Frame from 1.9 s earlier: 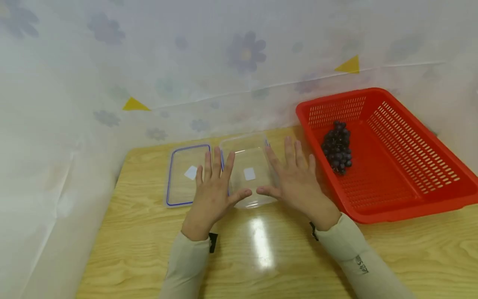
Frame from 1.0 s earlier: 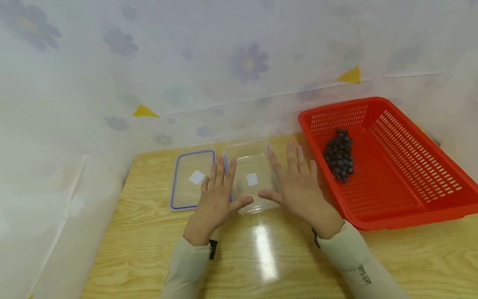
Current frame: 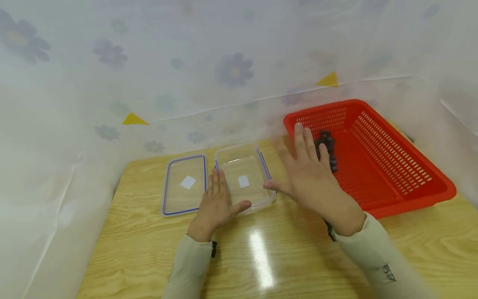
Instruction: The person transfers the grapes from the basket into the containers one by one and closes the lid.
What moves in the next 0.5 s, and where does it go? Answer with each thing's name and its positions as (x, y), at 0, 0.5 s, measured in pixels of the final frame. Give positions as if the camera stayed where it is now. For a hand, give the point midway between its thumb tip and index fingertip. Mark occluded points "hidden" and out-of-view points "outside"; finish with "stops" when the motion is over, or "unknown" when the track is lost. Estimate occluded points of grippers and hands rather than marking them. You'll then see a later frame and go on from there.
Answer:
right hand: (273, 160) (303, 136)

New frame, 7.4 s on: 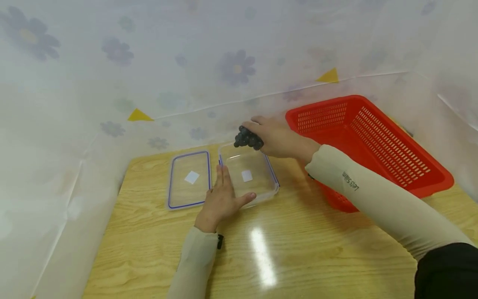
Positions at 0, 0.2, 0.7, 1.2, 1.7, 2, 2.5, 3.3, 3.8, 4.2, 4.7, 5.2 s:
bunch of dark grapes: (250, 139) (243, 145) (234, 153) (235, 163) (236, 168) (237, 170) (239, 173) (242, 177) (238, 173) (238, 174) (244, 171) (244, 171)
right hand: (253, 136) (247, 142) (237, 151) (239, 162) (239, 166) (240, 169) (237, 177) (231, 167) (230, 173) (232, 173) (232, 155) (219, 155)

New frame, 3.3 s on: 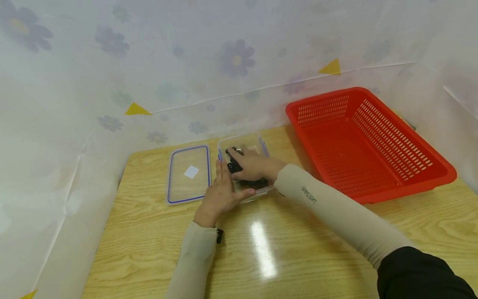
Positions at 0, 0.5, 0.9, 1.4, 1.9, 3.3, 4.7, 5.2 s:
bunch of dark grapes: (242, 173) (238, 169) (239, 170) (244, 162) stops
clear lid with blue rim: (190, 174) (190, 174) (190, 174) (190, 174) (190, 174) (190, 174) (187, 171) (177, 165)
left hand: (241, 174) (241, 174) (241, 173) (238, 168) (216, 164) (173, 162) (172, 160) (160, 155)
right hand: (231, 162) (230, 168) (231, 168) (231, 151) (219, 150) (187, 167) (194, 154) (193, 146)

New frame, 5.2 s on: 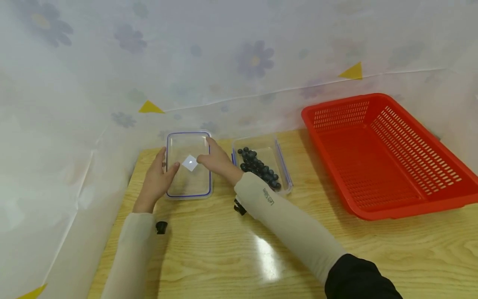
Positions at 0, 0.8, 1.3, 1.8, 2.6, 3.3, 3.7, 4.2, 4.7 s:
clear lid with blue rim: (189, 164) (177, 145) (178, 136) (196, 137) (209, 143) (233, 149) (250, 151) (256, 156) (259, 160)
left hand: (173, 153) (148, 141) (151, 149) (161, 152) (182, 142) (206, 146) (225, 143) (233, 150) (236, 153)
right hand: (205, 147) (203, 127) (206, 116) (218, 129) (236, 138) (255, 130) (273, 129) (275, 138) (276, 142)

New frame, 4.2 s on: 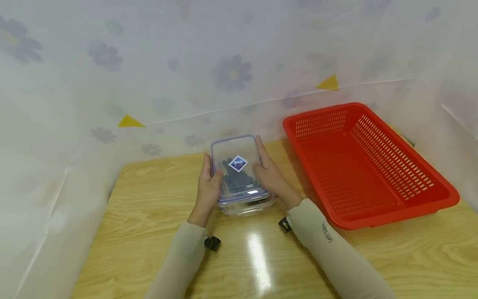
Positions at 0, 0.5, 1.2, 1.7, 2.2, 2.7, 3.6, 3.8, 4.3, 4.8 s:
clear lid with blue rim: (238, 168) (242, 172) (243, 177) stops
left hand: (215, 161) (219, 164) (220, 169) (221, 169) (226, 168) stops
right hand: (257, 148) (259, 152) (260, 158) (261, 159) (262, 158) stops

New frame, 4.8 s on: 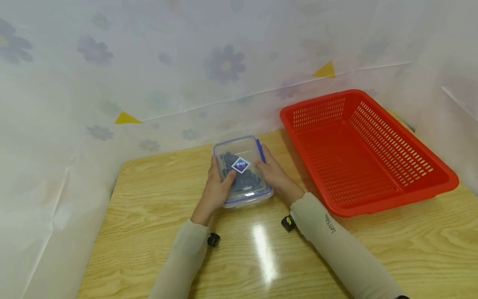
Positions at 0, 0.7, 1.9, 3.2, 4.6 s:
right hand: (262, 151) (256, 149) (249, 153) stops

